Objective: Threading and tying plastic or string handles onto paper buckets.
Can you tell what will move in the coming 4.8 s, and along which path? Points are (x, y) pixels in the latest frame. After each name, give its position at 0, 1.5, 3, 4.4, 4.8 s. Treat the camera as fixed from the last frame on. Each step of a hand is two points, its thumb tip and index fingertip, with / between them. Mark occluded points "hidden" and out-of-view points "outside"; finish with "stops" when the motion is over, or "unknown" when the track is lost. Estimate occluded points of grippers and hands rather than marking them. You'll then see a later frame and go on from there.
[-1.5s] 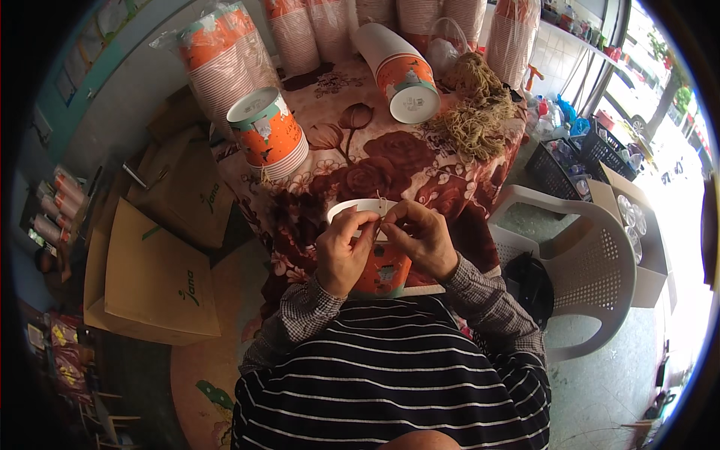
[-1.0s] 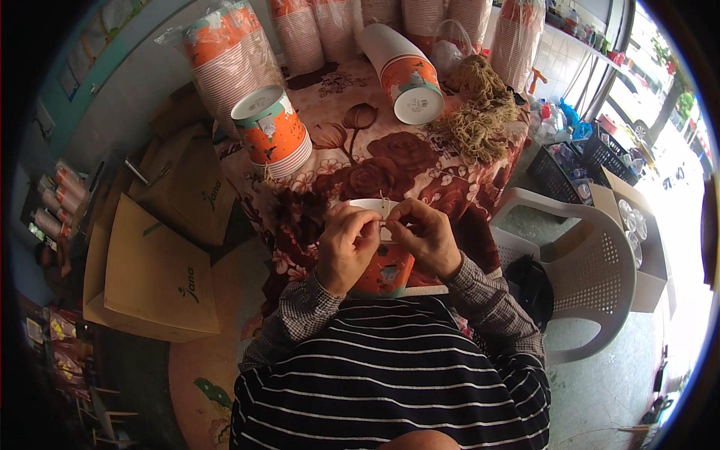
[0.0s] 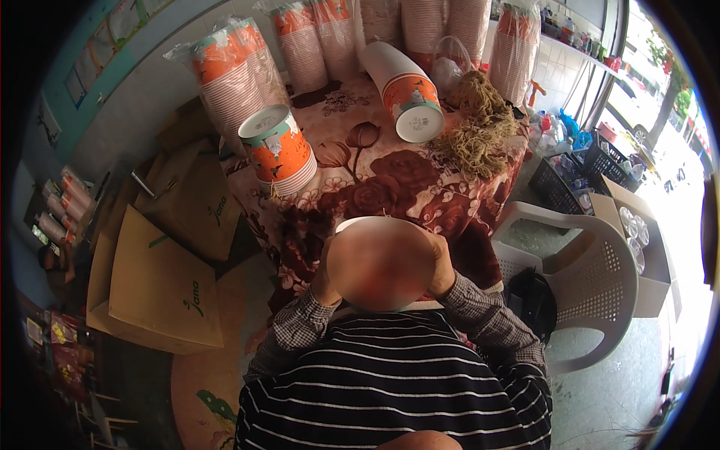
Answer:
right hand: (391, 247)/(387, 236) (400, 231)/(397, 228) stops

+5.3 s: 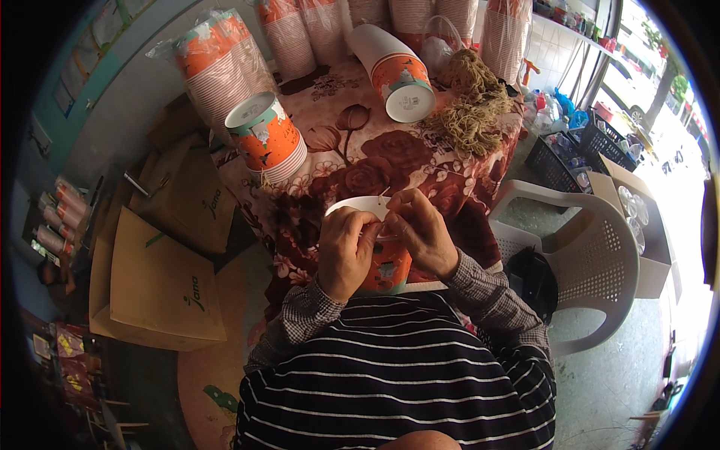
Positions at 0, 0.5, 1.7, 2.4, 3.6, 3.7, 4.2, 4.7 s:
orange paper bucket: (380, 252) (378, 249) (375, 249) (375, 250) (340, 212) (338, 200) (326, 163) (280, 78)
piece of twine: (382, 224) (385, 220) (384, 228) (384, 230) (317, 221) (320, 201) (300, 157) hidden
left hand: (379, 225)/(373, 219) (373, 230)/(369, 224) (361, 230)/(358, 225) (360, 239)/(358, 234) (294, 233)/(288, 228) (288, 227)/(283, 223) (289, 199)/(283, 187) (305, 276)/(303, 269)
right hand: (393, 218)/(393, 206) (414, 191)/(417, 185) (411, 230)/(414, 223) (421, 225)/(425, 222) (413, 259)/(398, 233) (399, 263)/(387, 235) (376, 188)/(377, 175) (310, 74)/(315, 69)

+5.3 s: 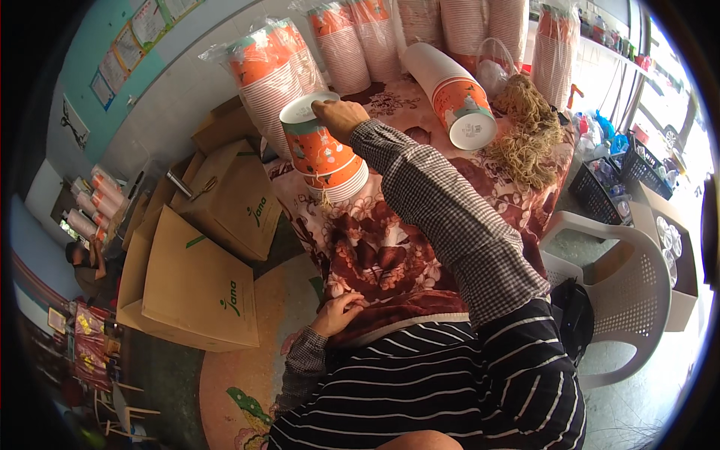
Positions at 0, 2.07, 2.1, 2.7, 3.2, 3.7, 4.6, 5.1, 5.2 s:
orange paper bucket: (464, 112) (461, 111) (462, 112) (463, 111) (461, 127) (452, 214) (409, 240) (401, 244) (408, 246)
left hand: (363, 307)/(364, 295) (363, 309)/(363, 299) (364, 309)/(363, 299) (366, 309)/(365, 300) (365, 311)/(365, 300) (397, 278)/(389, 250) (391, 281)/(389, 265) (385, 283)/(384, 270) (392, 286)/(391, 274)
right hand: (320, 116)/(324, 111) (472, 124)/(477, 110) (479, 124)/(484, 107) (491, 113)/(492, 115) (488, 114)/(488, 110) (467, 259)/(458, 247) (437, 285)/(431, 290) (453, 265)/(447, 259) (484, 237)/(488, 216)

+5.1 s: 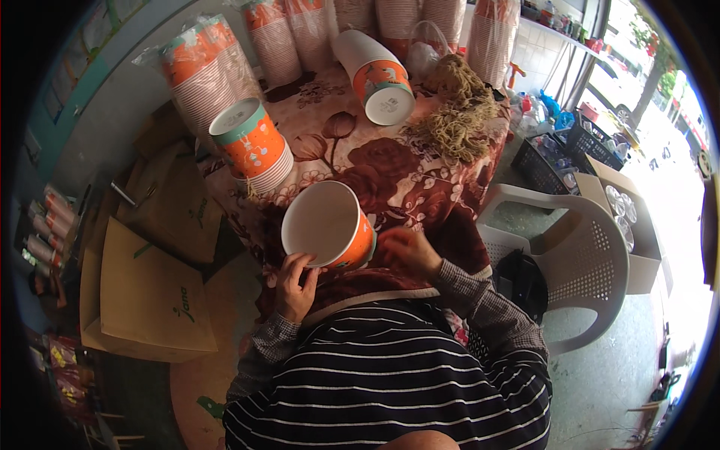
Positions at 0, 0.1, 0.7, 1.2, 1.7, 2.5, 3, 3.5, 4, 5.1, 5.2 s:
orange paper bucket: (328, 227) (335, 229) (349, 230) (356, 236) stops
piece of twine: hidden hidden (445, 162) (428, 176) (429, 182) (407, 263) (367, 278) (368, 284) (370, 283) stops
left hand: (316, 267)/(314, 254) (324, 271)/(322, 258) (340, 274)/(340, 263) outside unknown
right hand: (387, 245)/(381, 240) (417, 215)/(419, 193) (449, 186)/(448, 171) (423, 203)/(421, 195) (442, 169)/(446, 169) (379, 324)/(376, 325) (386, 279)/(373, 278) (378, 286)/(372, 279) (380, 290)/(382, 282) (387, 287)/(388, 281) (387, 289)/(388, 281)

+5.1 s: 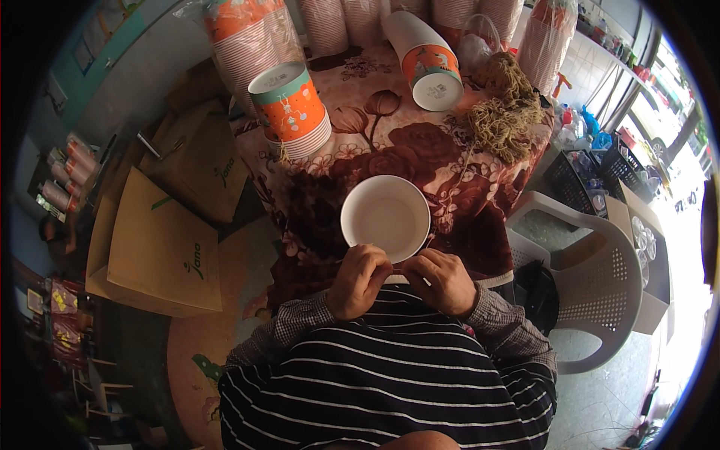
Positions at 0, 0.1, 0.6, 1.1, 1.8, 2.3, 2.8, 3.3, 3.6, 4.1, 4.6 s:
piece of twine: (397, 268) (398, 268) (400, 274) (395, 275) (428, 238) (422, 249) (407, 245) (411, 239) (412, 239) (407, 243) hidden
left hand: (386, 268)/(389, 263) (386, 267)/(389, 264) (382, 273)/(390, 267) (384, 270)/(386, 265) (395, 268)/(397, 237) (378, 263)/(381, 228) (382, 272)/(386, 253) (381, 277)/(386, 268) (383, 277)/(385, 270) (383, 282)/(393, 268) (374, 270)/(391, 257)
right hand: (409, 274)/(411, 268) (409, 276)/(412, 268) (408, 274)/(410, 271) (408, 281)/(407, 274) (435, 229)/(434, 229) (392, 280)/(393, 282) (418, 247)/(417, 248) (423, 241)/(422, 241) (422, 241)/(421, 244) (417, 248)/(418, 246) (417, 251)/(423, 231)

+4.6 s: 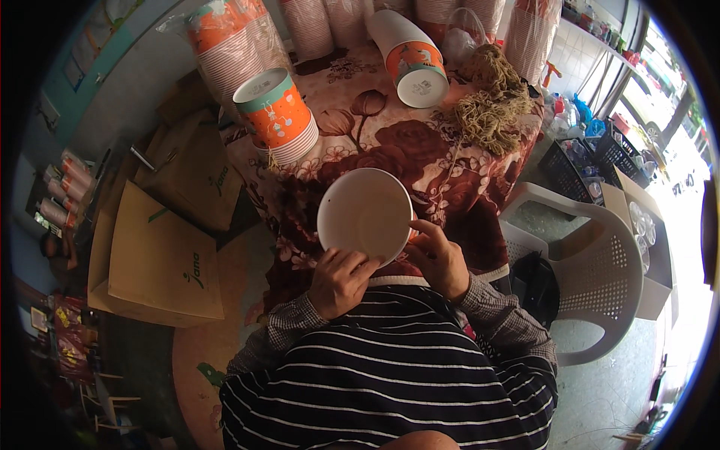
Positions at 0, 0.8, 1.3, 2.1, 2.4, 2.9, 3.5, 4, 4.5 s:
orange paper bucket: (366, 217) (358, 225) (389, 210) (347, 204) (360, 241) (382, 248) stops
piece of twine: hidden hidden hidden (380, 244) (392, 230) (388, 221) (389, 216) (386, 222) (391, 217)
left hand: (366, 271)/(382, 256) (385, 265)/(387, 254) (390, 268)/(395, 262) (367, 238)/(377, 224) (360, 199)/(364, 191) (377, 212)/(380, 213) (387, 218)/(390, 218) stops
right hand: (408, 249)/(412, 229) (400, 270)/(399, 258) (399, 268)/(396, 258) (398, 259)/(396, 245) (421, 242)/(418, 234) (412, 237)/(407, 228) (397, 209)/(395, 202) (405, 227)/(400, 216) (410, 218)/(410, 213)

